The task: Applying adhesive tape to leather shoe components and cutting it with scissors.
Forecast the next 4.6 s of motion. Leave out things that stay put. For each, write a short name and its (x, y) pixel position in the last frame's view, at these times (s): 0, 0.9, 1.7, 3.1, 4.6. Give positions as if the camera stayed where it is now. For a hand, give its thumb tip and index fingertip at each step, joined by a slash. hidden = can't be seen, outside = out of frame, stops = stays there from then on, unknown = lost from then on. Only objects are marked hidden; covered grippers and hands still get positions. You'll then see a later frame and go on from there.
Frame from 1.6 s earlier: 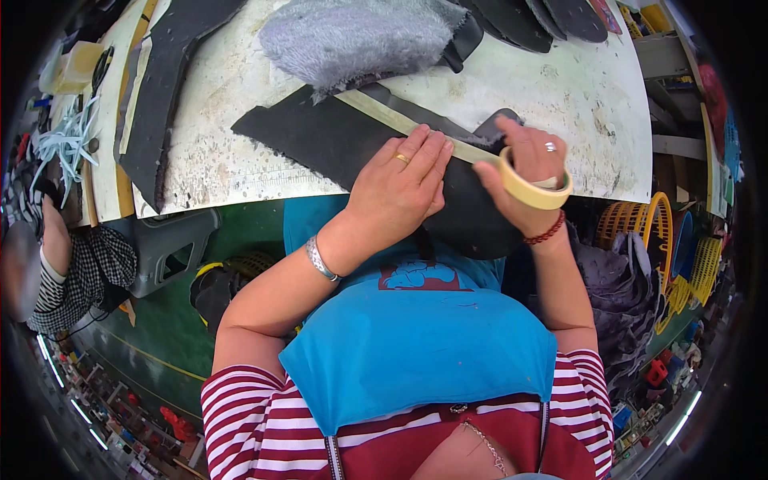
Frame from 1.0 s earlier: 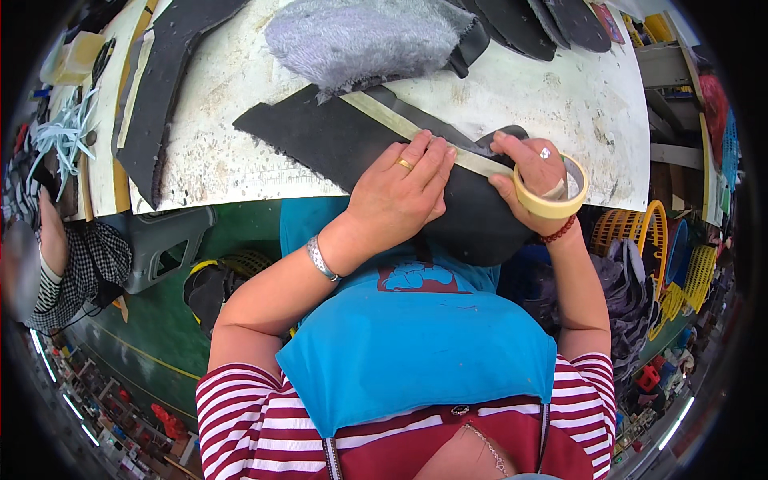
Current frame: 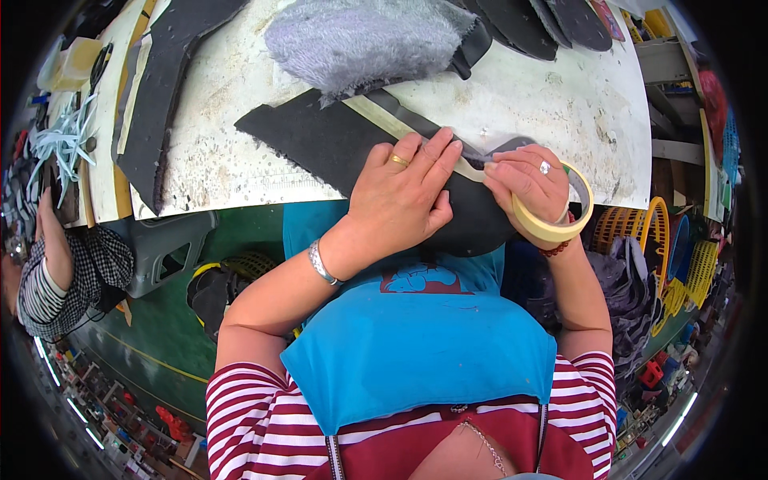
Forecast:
roll of cream masking tape: (553, 203) (535, 211) (537, 190) (538, 184) (553, 187)
black fur-lined leather shoe piece: (394, 168) (404, 181) (391, 174) stops
left hand: (436, 193)/(457, 146) (462, 151)/(460, 150) (420, 209)/(448, 185) (442, 208)/(469, 171) (446, 205)/(478, 167)
right hand: (488, 180)/(488, 169) (481, 179)/(484, 172) (482, 165)/(484, 150) (484, 163)/(484, 148) (503, 166)/(517, 170)

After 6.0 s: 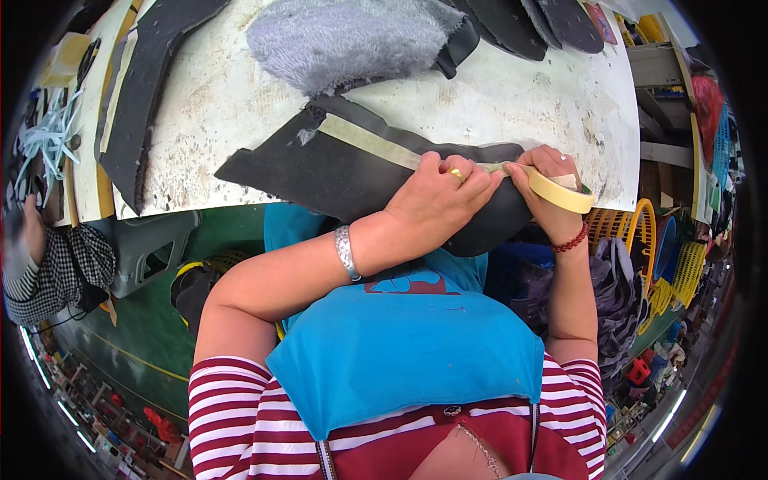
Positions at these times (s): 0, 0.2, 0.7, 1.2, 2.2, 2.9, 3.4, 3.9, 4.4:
roll of cream masking tape: (559, 190) (559, 185) (547, 199) (536, 215) (521, 206) (602, 251) (544, 202) (501, 162) (506, 144)
black fur-lined leather shoe piece: (384, 172) (386, 171) (391, 166) (376, 190) (138, 59) stops
black fur-lined leather shoe piece: (358, 42) (358, 42) (358, 42) (358, 42) (373, 45) (448, 79) (456, 125) (452, 150) (452, 150)
left hand: (462, 201)/(494, 174) (456, 199)/(492, 166) (505, 177)/(488, 163) (479, 174)/(468, 168) (323, 89)/(344, 11) (558, 215)/(592, 168) (414, 154)/(436, 110) (448, 144)/(444, 151) (398, 107)/(384, 115)
right hand: (509, 167)/(522, 170) (510, 165)/(524, 169) (511, 169)/(519, 169) (492, 182)/(499, 187) (476, 175)/(485, 172) (590, 206)/(596, 206) (499, 170)/(505, 161) (475, 150)/(442, 125) (453, 121)/(460, 128)

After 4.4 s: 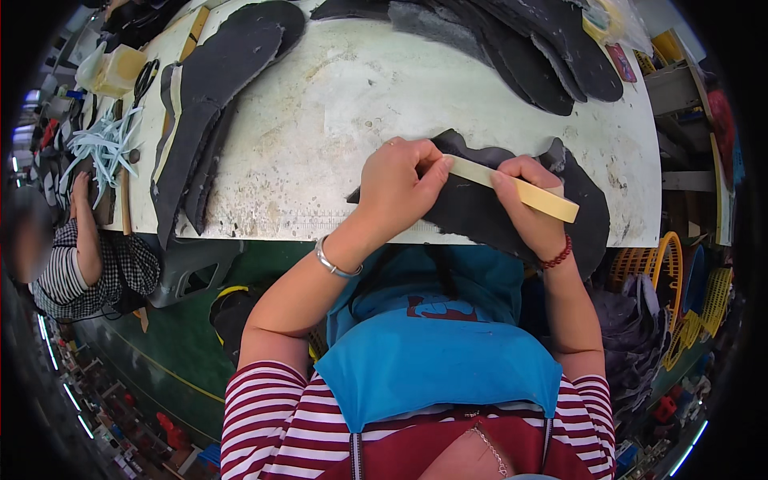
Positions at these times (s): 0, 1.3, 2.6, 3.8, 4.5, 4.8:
roll of cream masking tape: (538, 197) (524, 209) (539, 209) (577, 198) (557, 221) (556, 227)
black fur-lined leather shoe piece: (492, 204) (495, 201) (486, 201) (482, 207) (450, 189) (448, 188)
left hand: (449, 165)/(437, 170) (452, 204)/(467, 178) (471, 209)/(494, 175) (478, 220)/(504, 185) (478, 219)/(499, 194) (478, 218)/(495, 191)
right hand: (494, 178)/(500, 183) (486, 175)/(497, 173) (506, 176)/(509, 160) (535, 179)/(547, 182) (515, 192)/(526, 188) (512, 201)/(524, 172)

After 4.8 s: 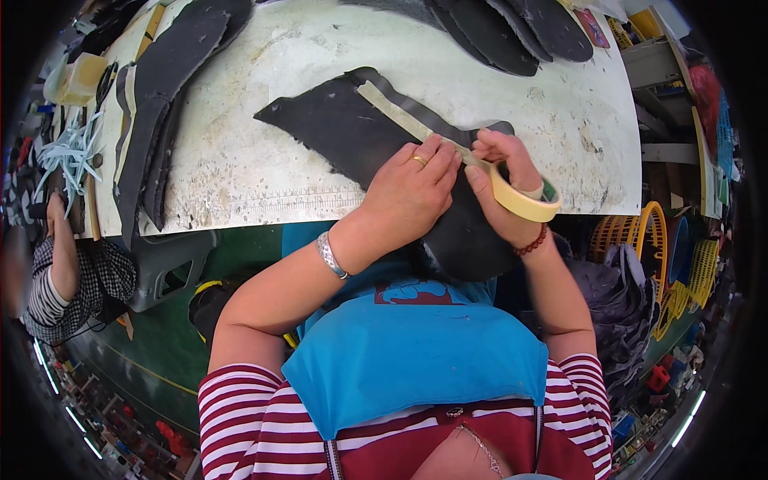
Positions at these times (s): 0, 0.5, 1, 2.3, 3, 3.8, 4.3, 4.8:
roll of cream masking tape: (526, 194) (548, 172) (557, 182) (549, 199) (544, 205) (542, 204) (539, 214) (540, 210)
right hand: (474, 168)/(486, 137) (491, 162)/(508, 159) (504, 162)/(521, 173) (500, 170)/(517, 182) (496, 176)/(512, 185) (493, 178)/(512, 187) (498, 185)/(511, 193) (498, 184)/(511, 192)

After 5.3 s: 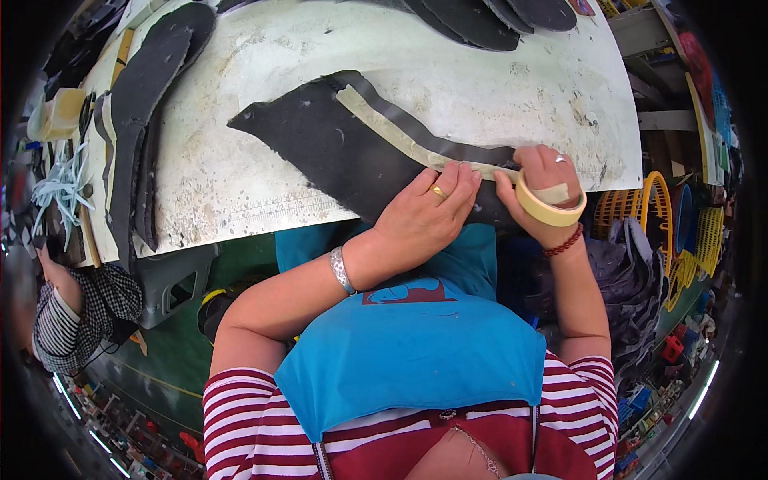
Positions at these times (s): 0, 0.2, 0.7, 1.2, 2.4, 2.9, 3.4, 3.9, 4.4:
roll of cream masking tape: (551, 199) (555, 207) (550, 185) (547, 197) (510, 191) (520, 181) (518, 181) (543, 171) (586, 202)
black fur-lined leather shoe piece: (382, 158) (375, 160) (377, 162) (384, 154) (137, 110) (128, 96) stops
black fur-lined leather shoe piece: hidden hidden hidden hidden outside outside outside (346, 44) (410, 104)
left hand: (450, 209)/(473, 174) (449, 205)/(473, 173) (453, 203)/(479, 173) (489, 179)/(491, 149) (124, 92)/(96, 72) (197, 25)/(184, 2) outside (345, 101)/(369, 73) (456, 163)/(498, 143)
right hand: (503, 176)/(517, 163) (511, 180)/(523, 166) (506, 168)/(516, 164) (513, 170)/(517, 157) (471, 160)/(470, 152) (479, 155)/(483, 145) (475, 157)/(478, 147) (511, 132)/(510, 135) (588, 162)/(587, 158)

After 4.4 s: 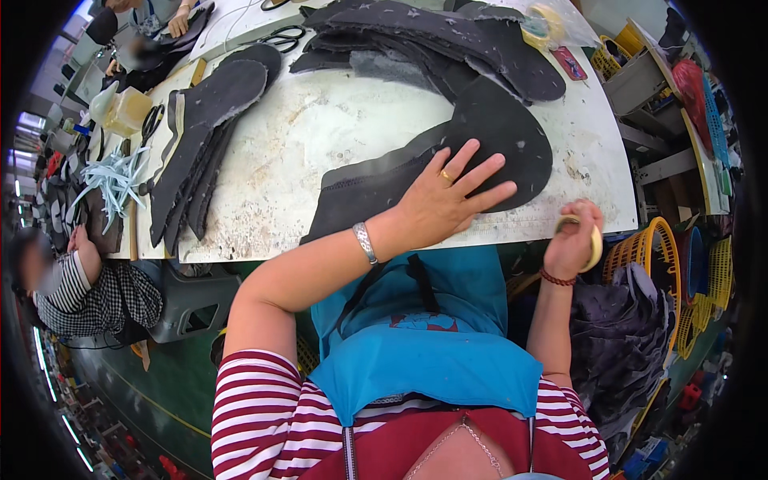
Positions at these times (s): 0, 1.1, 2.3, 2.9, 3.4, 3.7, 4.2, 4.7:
roll of cream masking tape: (581, 242) (505, 188) (466, 201) (504, 180) (490, 187) (492, 199) (531, 183) (519, 196)
black fur-lined leather shoe piece: (438, 168) (436, 194) (451, 203) (447, 203) (440, 204) stops
left hand: (472, 216)/(504, 197) (411, 211)/(413, 220) (401, 210)/(400, 189) (409, 218)/(407, 185) (406, 194)/(416, 171) (436, 220)/(443, 188) (435, 219)/(441, 187) (434, 204)/(448, 177)
right hand: (580, 208)/(579, 204) (443, 201)/(462, 155) (422, 186)/(431, 184) (459, 173)/(464, 164) (450, 178)/(459, 177) (454, 182)/(461, 179) (484, 177)/(492, 167) (479, 183)/(490, 184)

